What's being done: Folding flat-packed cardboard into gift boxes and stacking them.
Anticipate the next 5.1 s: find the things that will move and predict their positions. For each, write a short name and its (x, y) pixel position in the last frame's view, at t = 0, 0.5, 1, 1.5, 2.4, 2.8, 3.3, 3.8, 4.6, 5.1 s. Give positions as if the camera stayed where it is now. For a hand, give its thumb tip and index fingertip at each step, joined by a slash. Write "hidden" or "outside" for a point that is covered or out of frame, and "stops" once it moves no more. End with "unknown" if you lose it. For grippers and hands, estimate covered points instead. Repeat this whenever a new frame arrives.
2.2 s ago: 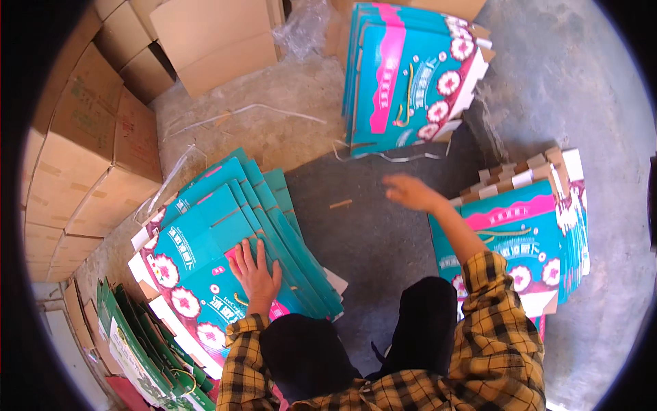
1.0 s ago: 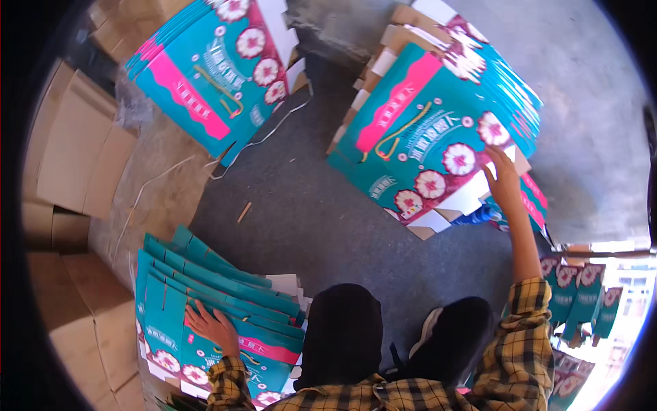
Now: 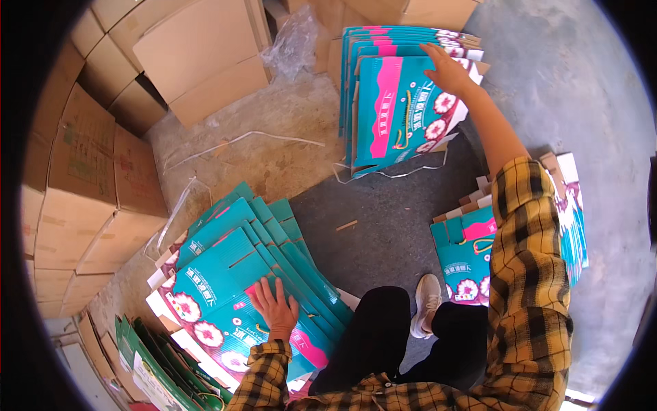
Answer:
flat teal gift box with pink stripe: (411, 111) (415, 111) (415, 109) (421, 108) (504, 371) stops
teal gift box with yellow rope handle: (474, 252) (474, 252) (474, 252) (474, 252) (474, 252) (474, 252) (488, 297) (494, 322) (498, 403) (479, 360)
left hand: (290, 295)/(277, 278) (290, 295)/(277, 279) (288, 297)/(276, 280) (289, 296)/(276, 278) (283, 288)/(272, 271) (285, 289)/(274, 273) (282, 284)/(270, 267) (272, 280)/(259, 265) (410, 399)/(408, 383) outside/(432, 410)
right hand: (426, 68)/(421, 42) (439, 72)/(440, 63) (420, 65)/(420, 54) (421, 97)/(422, 74) (457, 348)/(452, 344) (528, 326)/(538, 319) unknown

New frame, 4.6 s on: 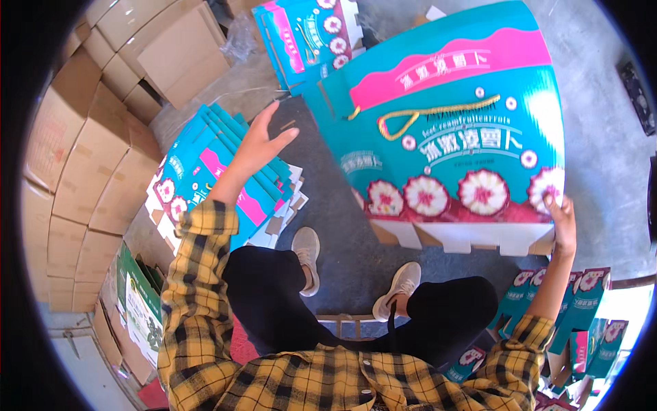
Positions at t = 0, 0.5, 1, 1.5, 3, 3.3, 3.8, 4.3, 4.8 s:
teal gift box with yellow rope handle: (447, 139) (417, 153) (392, 200) (381, 174) (400, 198) (401, 200) (382, 192) (385, 199) (420, 209)
left hand: (292, 127)/(278, 101) (321, 132)/(322, 134) (375, 176)/(362, 184) (370, 188)/(356, 196) (375, 181)/(372, 175) (377, 186)/(374, 179) (334, 171)/(331, 161) (339, 167)/(327, 148) (427, 273)/(419, 221)
right hand: (546, 195)/(539, 195) (525, 149)/(527, 138) unknown

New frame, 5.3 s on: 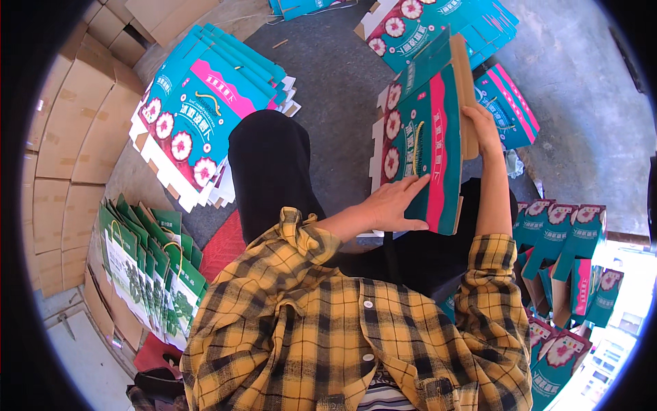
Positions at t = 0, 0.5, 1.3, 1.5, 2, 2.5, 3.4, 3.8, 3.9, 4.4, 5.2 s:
teal gift box with yellow rope handle: (426, 144) (429, 125) (425, 113) (421, 105) (418, 70) (405, 86) (404, 106) (402, 104) (418, 79) (436, 38) (381, 106)
left hand: (424, 225)/(423, 171) (411, 191)/(418, 152) (394, 93)/(389, 81) (403, 62)/(399, 31) (407, 120)/(401, 78) (421, 120)/(405, 78) (419, 131)/(412, 93) (405, 140)/(402, 107) (364, 72)/(344, 56) (277, 33)/(289, 36) (367, 107)/(370, 111)
right hand: (464, 105)/(457, 98) (480, 101)/(473, 94) (483, 120)/(496, 102) (465, 135)/(467, 132) (464, 95)/(459, 98) (431, 87)/(425, 88) (445, 88)/(433, 92) (434, 96)/(432, 97) (486, 92)/(477, 88) (536, 114)/(523, 99) (418, 91)/(402, 95)

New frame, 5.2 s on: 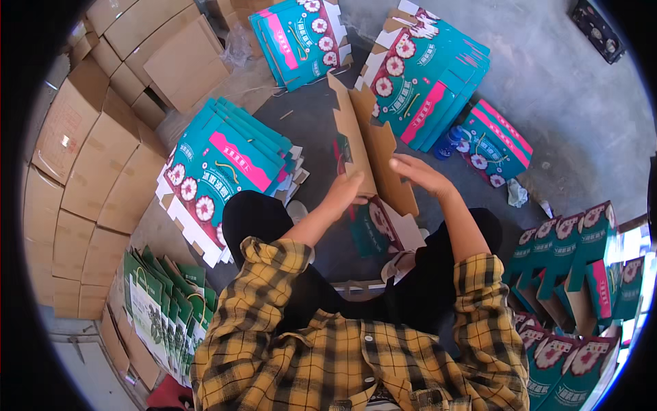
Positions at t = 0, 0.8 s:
left hand: (362, 171)/(367, 175) (354, 206)/(366, 180)
right hand: (400, 151)/(393, 156) (412, 140)/(416, 145)

